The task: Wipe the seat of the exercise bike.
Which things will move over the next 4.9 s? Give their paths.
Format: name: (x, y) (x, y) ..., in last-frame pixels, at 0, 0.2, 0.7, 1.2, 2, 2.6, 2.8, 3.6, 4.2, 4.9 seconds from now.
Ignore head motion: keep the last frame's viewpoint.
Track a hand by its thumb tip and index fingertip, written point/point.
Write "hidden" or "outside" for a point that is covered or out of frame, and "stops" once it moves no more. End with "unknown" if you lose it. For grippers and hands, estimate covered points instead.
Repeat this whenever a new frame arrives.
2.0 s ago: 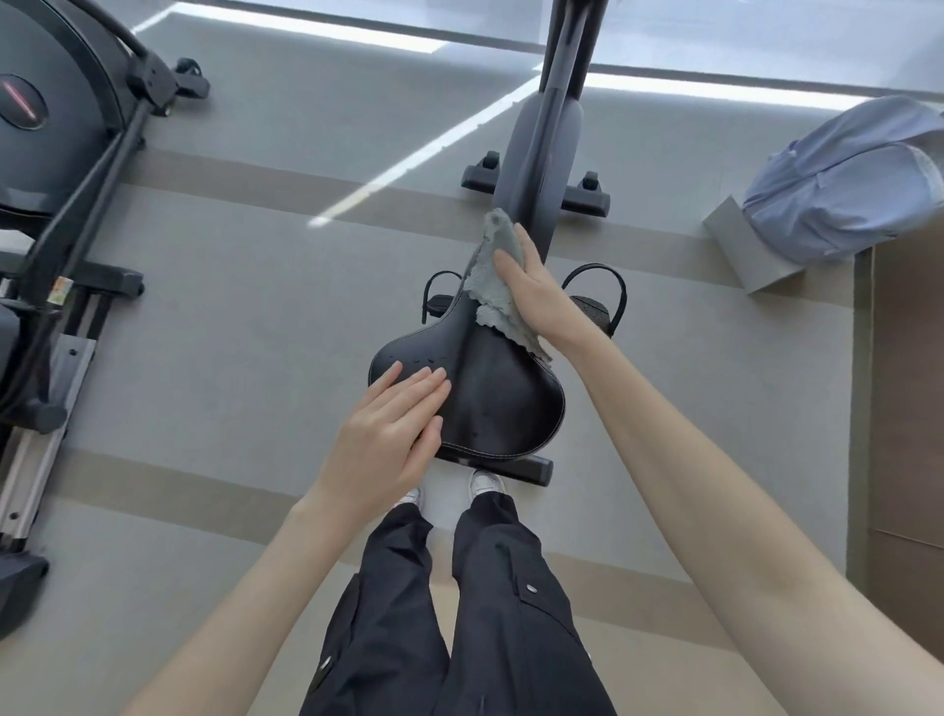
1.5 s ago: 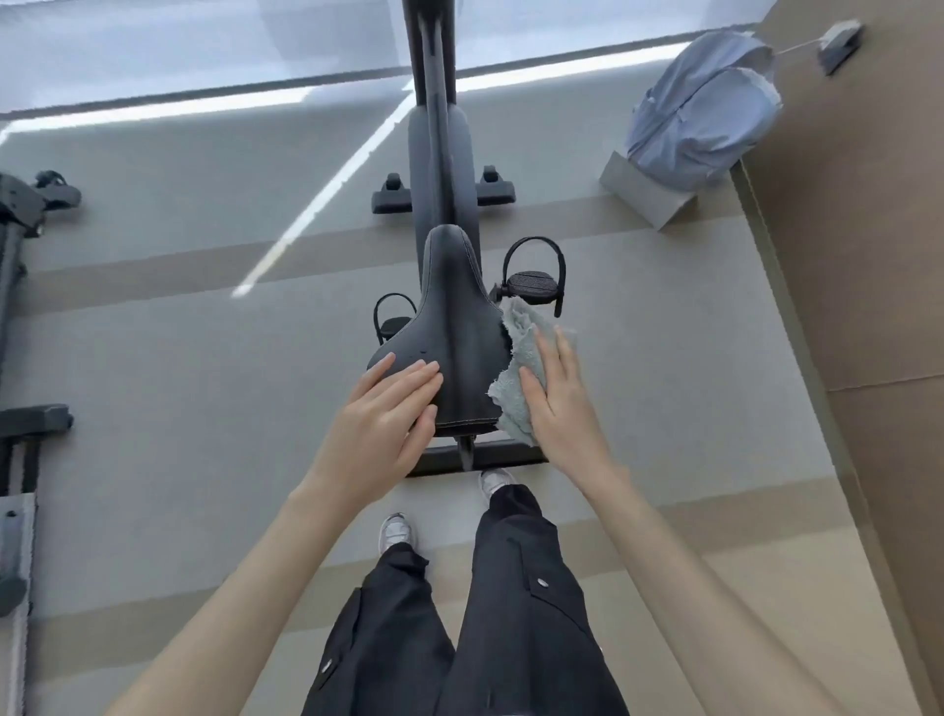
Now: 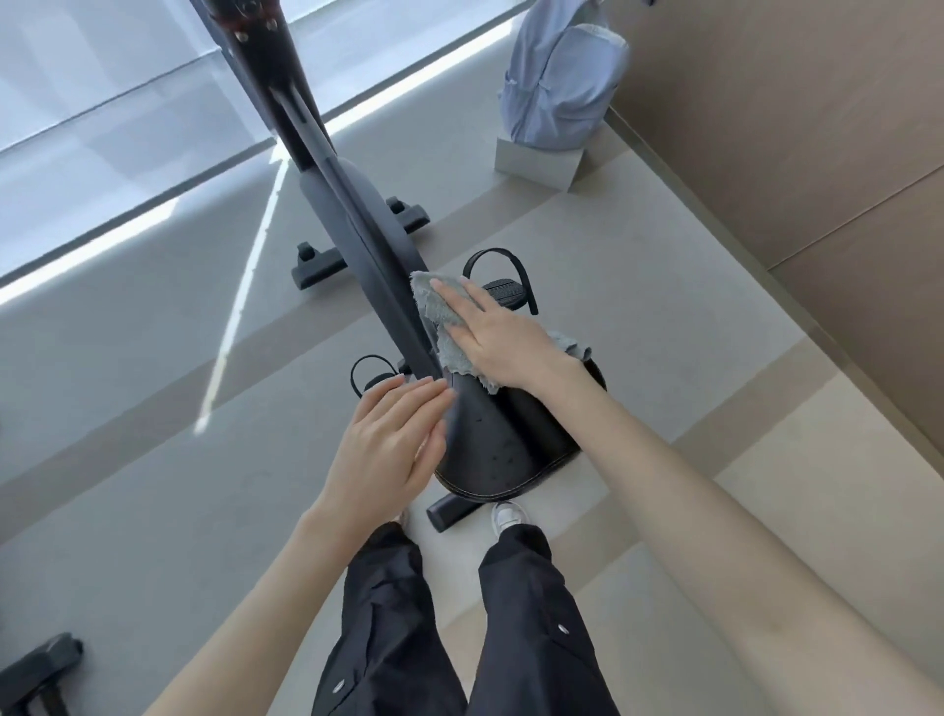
gray-green cleaning rag: (469, 332) (473, 332) (557, 390) (559, 381) (561, 400) (489, 416) (479, 400) (451, 369) (454, 385) (466, 414)
left hand: (438, 413)/(448, 393) (426, 392)/(438, 371) (467, 394)/(478, 365) (461, 384)/(481, 367) (419, 338)/(454, 333) (406, 332)/(453, 328) (409, 320)/(446, 307) (392, 308)/(438, 301) (389, 308)/(436, 302) (390, 327)/(440, 303)
right hand: (448, 320)/(436, 277) (452, 325)/(451, 280) (548, 395)/(564, 353) (566, 362)/(583, 337) (530, 360)/(572, 339) (442, 406)/(466, 358) (442, 375)/(464, 325) (421, 372)/(424, 327) (423, 392)/(431, 359) (423, 421)/(444, 397)

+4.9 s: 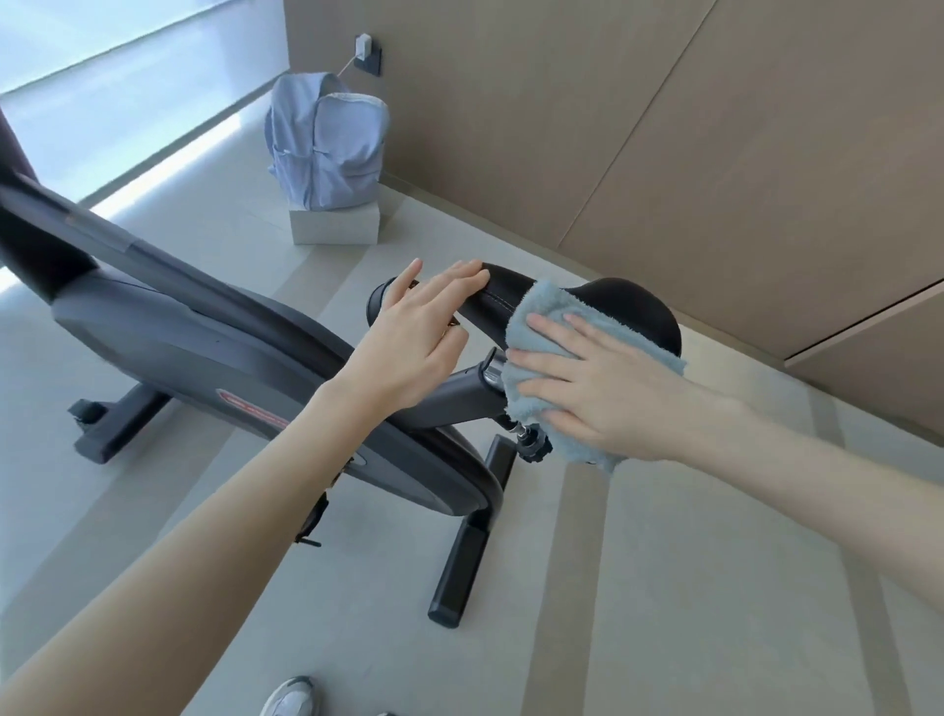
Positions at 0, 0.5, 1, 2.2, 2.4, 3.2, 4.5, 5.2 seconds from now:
gray-green cleaning rag: (575, 372) (617, 404) (634, 376) (649, 347) (674, 393) (661, 366) (660, 387) (625, 316)
left hand: (447, 322)/(484, 273) (509, 375)/(526, 314) (611, 351)/(617, 306) (677, 428)/(642, 374) (643, 435)/(660, 380) (644, 434)/(653, 382) (657, 456)/(697, 384) (621, 460)/(642, 377)
right hand: (538, 406)/(523, 382) (606, 428)/(570, 411) (626, 362)/(639, 326) (665, 333)/(653, 300) (679, 404)/(664, 353) (665, 360)/(656, 323) (661, 384)/(645, 345) (650, 285)/(621, 294)

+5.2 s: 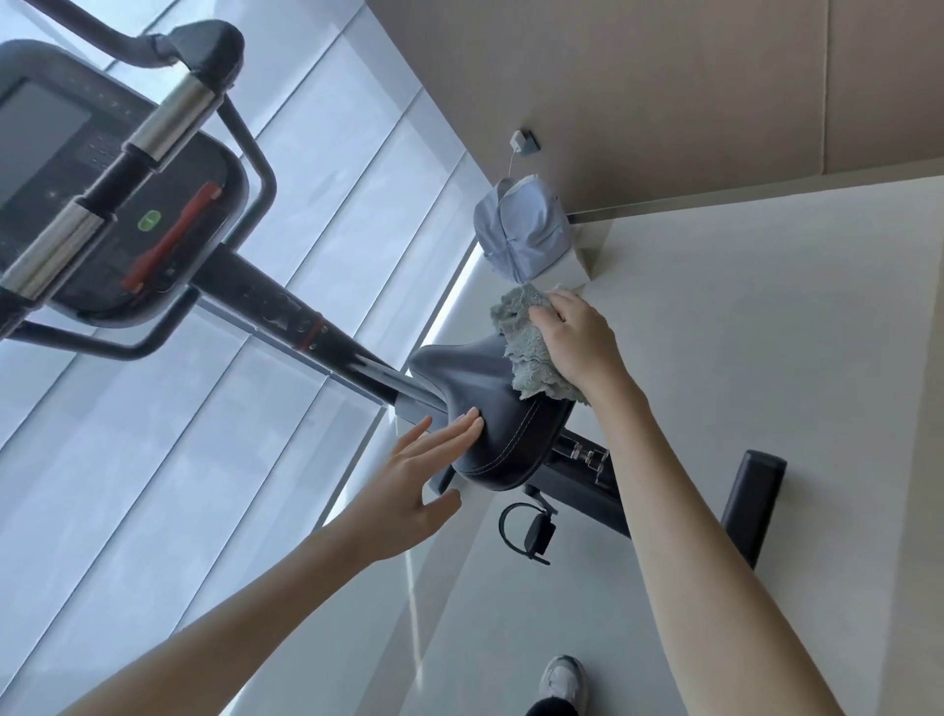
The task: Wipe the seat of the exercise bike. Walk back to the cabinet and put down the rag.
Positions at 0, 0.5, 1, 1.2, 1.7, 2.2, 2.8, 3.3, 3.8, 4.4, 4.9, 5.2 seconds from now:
gray-green cleaning rag: (534, 343) (533, 399) (485, 448) (490, 435) (494, 402) (506, 378) (469, 413) hidden hidden hidden hidden hidden
left hand: (456, 487)/(479, 412) (426, 469)/(474, 422) (410, 430)/(436, 395) (412, 417)/(429, 377) (417, 420)/(433, 375) (414, 415)/(432, 369) (395, 399)/(417, 357) unknown
right hand: (537, 308)/(534, 321) (540, 383)/(552, 339) (457, 457)/(487, 436) (458, 434)/(472, 397) (454, 384)/(477, 343) (459, 376)/(481, 336) (479, 437)/(464, 394) unknown

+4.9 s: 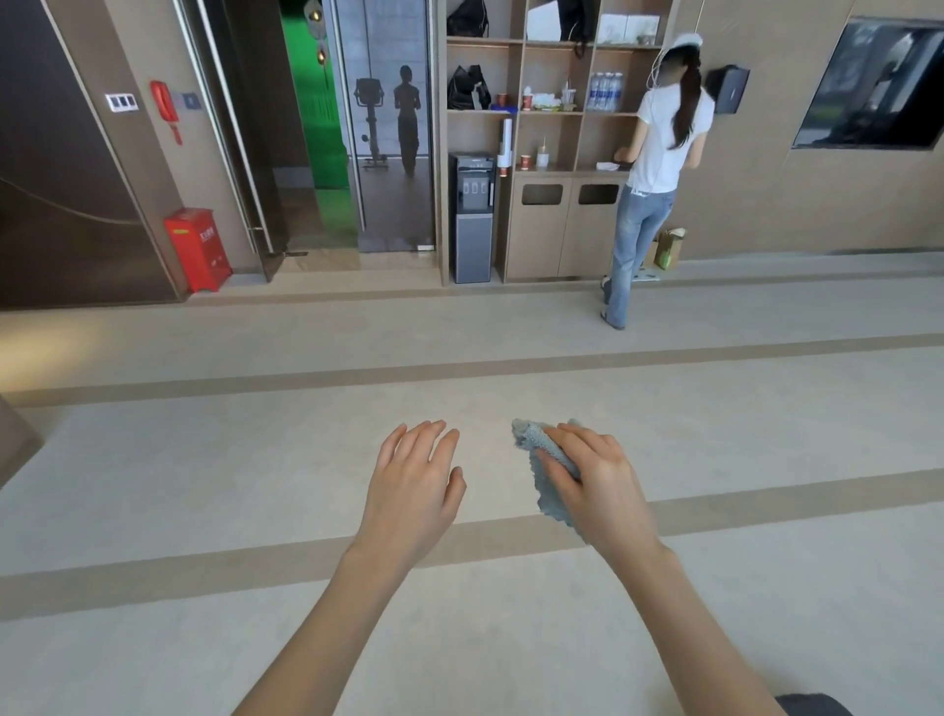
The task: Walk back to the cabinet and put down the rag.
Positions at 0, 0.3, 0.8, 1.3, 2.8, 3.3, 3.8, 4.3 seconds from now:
gray-green cleaning rag: (547, 466) (549, 367) (565, 257) (557, 214) (563, 160) (559, 154) (559, 146) (549, 146)
left hand: (451, 473)/(450, 441) (479, 379)/(477, 358) (526, 268)/(524, 256) (525, 222)/(524, 214) (545, 164)/(544, 160) (543, 159)/(543, 156) (544, 151)/(543, 149) (535, 149)/(534, 147)
right hand: (546, 457)/(543, 438) (550, 363)/(547, 349) (565, 255)/(562, 249) (557, 210)/(556, 207) (563, 159)/(563, 156) (559, 152)/(559, 150) (559, 145)/(559, 144) (549, 145)/(549, 144)

